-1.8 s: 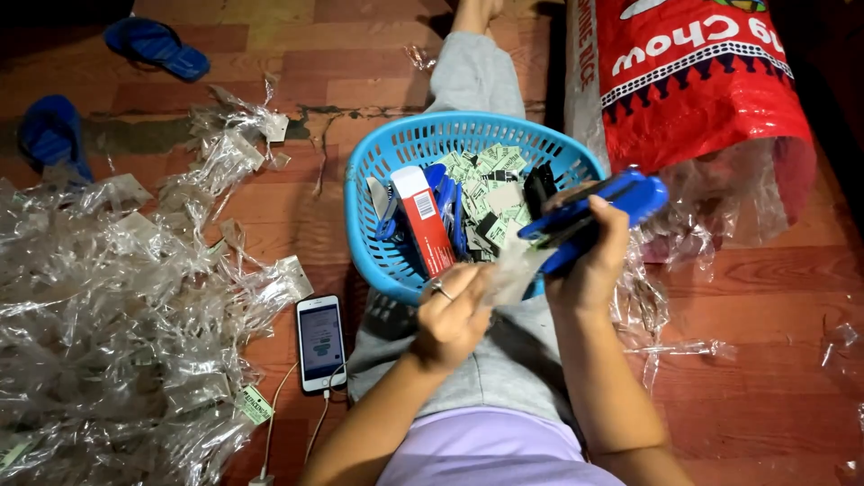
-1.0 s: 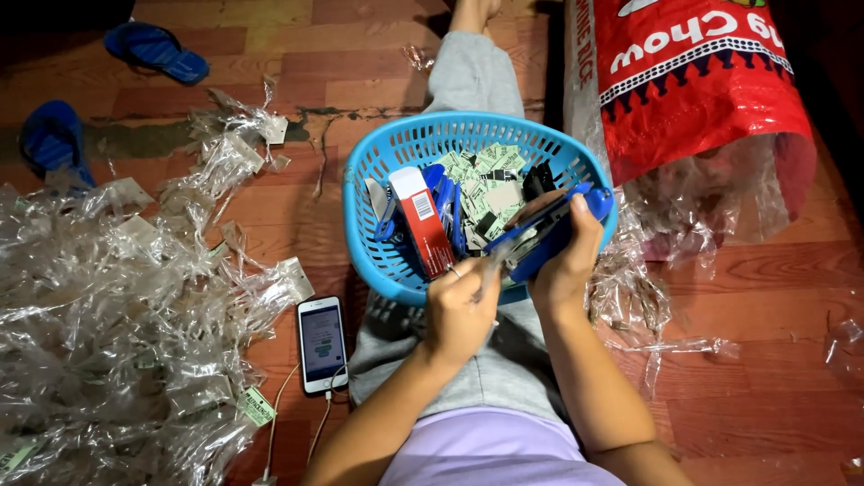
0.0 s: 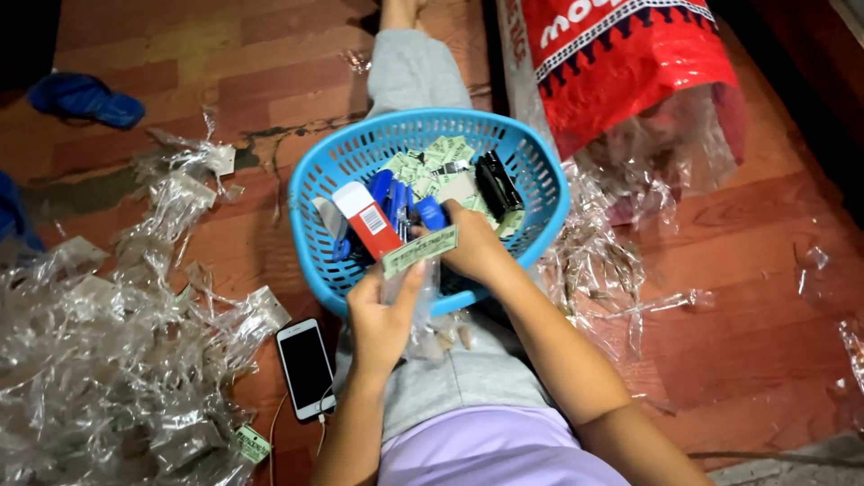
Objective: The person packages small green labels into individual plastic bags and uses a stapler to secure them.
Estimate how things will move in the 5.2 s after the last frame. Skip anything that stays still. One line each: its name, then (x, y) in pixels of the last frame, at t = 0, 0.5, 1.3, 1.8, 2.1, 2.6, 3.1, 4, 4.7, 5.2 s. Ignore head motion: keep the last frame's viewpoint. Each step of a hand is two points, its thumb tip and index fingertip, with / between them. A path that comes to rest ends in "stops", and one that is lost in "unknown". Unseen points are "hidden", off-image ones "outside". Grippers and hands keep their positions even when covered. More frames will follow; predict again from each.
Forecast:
clear plastic bags with green label: (421, 286) (401, 301) (365, 276) (340, 290) stops
bunch of small clear plastic bags: (594, 263) (583, 248) (624, 258) (590, 327) (556, 304) (570, 283) (549, 295) (461, 278) (445, 278) (476, 268)
left hand: (421, 264)/(414, 253) (403, 272)/(397, 258) (434, 294)/(432, 276) (570, 378)/(581, 264) (540, 322)/(541, 275) (512, 297)/(523, 315) (488, 280)/(491, 280) (454, 227)/(478, 270) (443, 225)/(473, 221) (489, 268)/(510, 283)
right hand: (417, 232)/(437, 215) (573, 262)/(594, 250) (632, 242)/(648, 273) (548, 347)/(548, 320) (566, 315)/(534, 274) (611, 275)/(599, 238) (609, 271)/(594, 254) (560, 225)/(545, 207) (467, 350)/(458, 341) (504, 235)/(507, 183)

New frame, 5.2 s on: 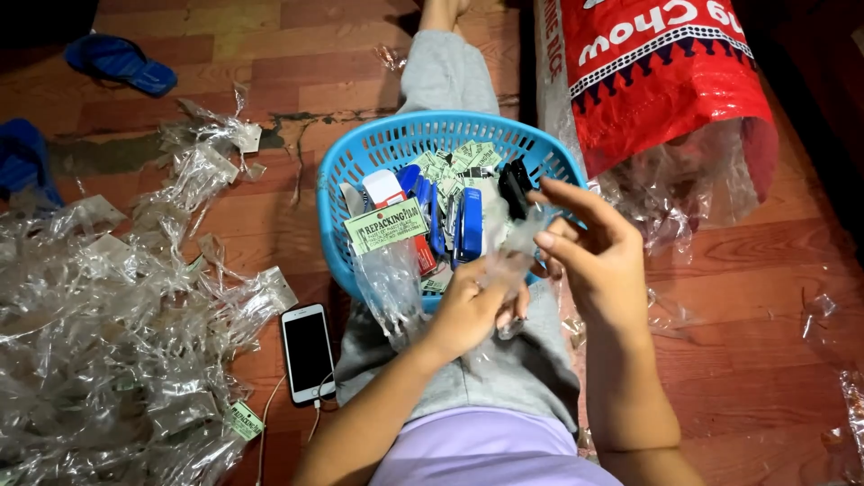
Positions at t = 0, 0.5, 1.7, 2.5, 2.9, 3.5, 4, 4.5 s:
clear plastic bags with green label: (391, 265) (391, 265) (391, 265) (391, 265) (391, 265) (540, 363) (479, 356) (471, 321)
bunch of small clear plastic bags: (508, 270) (504, 276) (532, 297) (498, 305) (453, 286) (360, 318) (481, 296) (467, 350)
left hand: (516, 272)/(535, 290) (511, 255)/(528, 272) (534, 312)/(556, 327) (503, 289)/(530, 259) (440, 265)/(477, 278) (329, 253)/(340, 276) (485, 290)/(509, 293) (483, 286)/(504, 272)
right hand: (538, 241)/(545, 191) (558, 260)/(569, 240) (546, 250)/(559, 240) (516, 259)/(529, 245) (457, 213)/(451, 190) (593, 364)/(607, 350) (507, 324)/(524, 311) (506, 264)/(530, 250)

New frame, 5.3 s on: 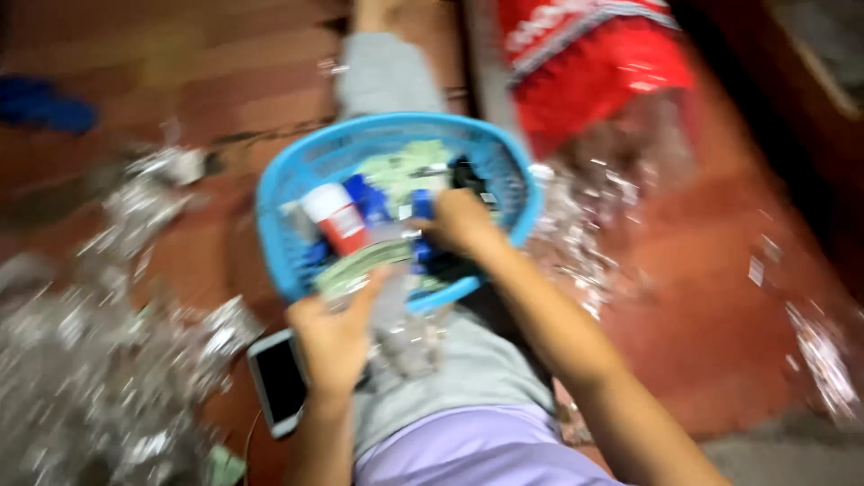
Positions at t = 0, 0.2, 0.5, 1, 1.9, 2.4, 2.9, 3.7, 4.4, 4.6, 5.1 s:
blue stapler: (423, 223) (405, 226) (465, 189) (534, 223) (521, 244) (452, 192) stops
clear plastic bags with green label: (389, 300) (358, 311) (379, 300) (457, 284) (445, 301) (419, 295) (171, 365) hidden hidden hidden outside
bunch of small clear plastic bags: (405, 331) (383, 334) (405, 328) (455, 321) (449, 337) (430, 332) (237, 367) hidden hidden hidden hidden
white smartphone: (279, 382) (279, 382) (279, 382) (279, 382) (279, 382) (279, 382) (279, 382) (279, 382) (283, 365) (287, 374) (286, 374)
clump of clear plastic bags: hidden hidden hidden hidden hidden hidden hidden (600, 152) (596, 212) (590, 240) (571, 259)
left hand: (387, 278)/(368, 272) (351, 274)/(334, 278) (372, 267)/(358, 271) (448, 279)/(455, 270) (457, 284)/(460, 283) (430, 285)/(426, 286) (158, 357)/(199, 358) (152, 318)/(88, 307) (313, 378)/(272, 349) (299, 391)/(253, 363) (310, 418)/(260, 369)
right hand: (408, 218)/(439, 218) (394, 212)/(424, 224) (438, 205)/(449, 155) (557, 182)/(522, 194) (546, 215)/(500, 231) (426, 198)/(439, 199) (552, 200)/(543, 197) (574, 138)/(584, 132) (609, 208)/(609, 223) (602, 243)/(601, 252) (572, 272)/(583, 278)

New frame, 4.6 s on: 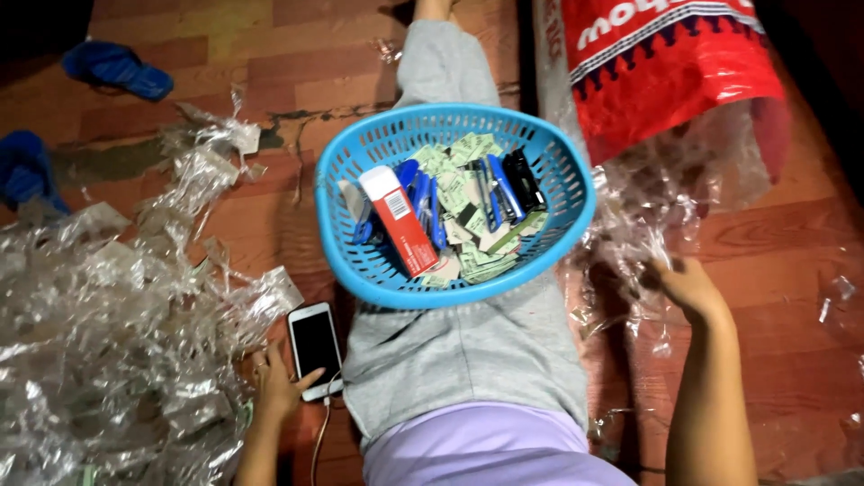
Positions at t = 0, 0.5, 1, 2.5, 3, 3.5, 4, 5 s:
white smartphone: (316, 351) (310, 353) (315, 351) (358, 318) (393, 326) (395, 322) (393, 320) (410, 322)
clump of clear plastic bags: (635, 254) (611, 271) (614, 264) (584, 292) stops
left hand: (324, 369)/(284, 336) (333, 396)/(290, 343) (327, 390)/(295, 357) (328, 342)/(356, 323) (352, 361)/(369, 381) (351, 352)/(379, 365) (350, 347)/(380, 365) (367, 350)/(397, 349)
right hand: (647, 258)/(644, 266) (609, 284)/(620, 291) (602, 282)/(617, 282) (392, 402)/(382, 323) (415, 405)/(411, 331) (418, 399)/(417, 333) (418, 396)/(412, 340) (420, 383)/(421, 324)

